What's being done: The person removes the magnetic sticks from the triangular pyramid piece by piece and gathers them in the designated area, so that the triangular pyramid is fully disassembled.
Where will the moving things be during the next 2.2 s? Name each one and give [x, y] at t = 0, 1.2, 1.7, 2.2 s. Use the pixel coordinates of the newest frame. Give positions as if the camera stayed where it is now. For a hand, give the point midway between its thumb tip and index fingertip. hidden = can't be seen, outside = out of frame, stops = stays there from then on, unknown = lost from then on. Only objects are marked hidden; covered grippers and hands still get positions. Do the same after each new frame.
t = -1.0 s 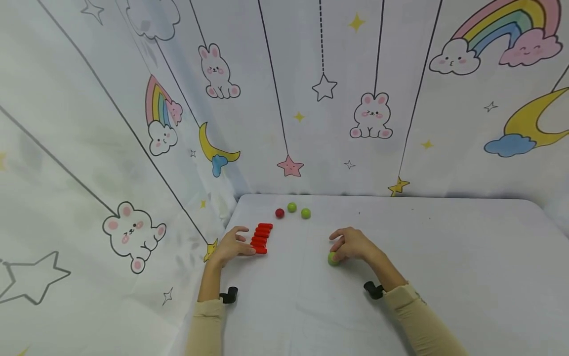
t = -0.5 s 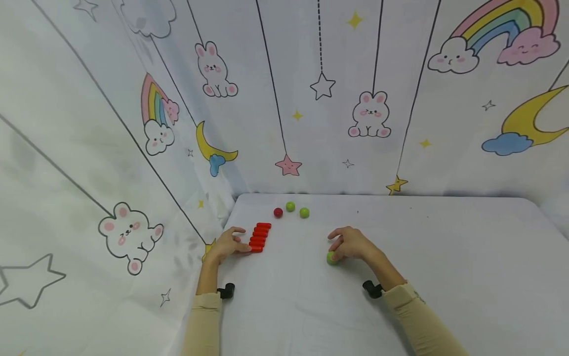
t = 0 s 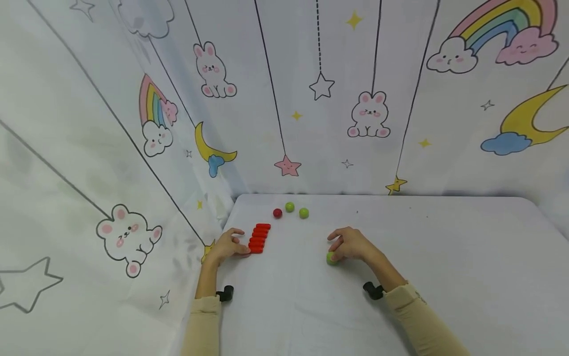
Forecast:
green magnetic ball: [331, 259] [329, 230] [320, 214] [318, 212]
left hand: [247, 243] [273, 235] [278, 238] [281, 240]
right hand: [332, 251] [330, 225] [321, 210] [319, 210]

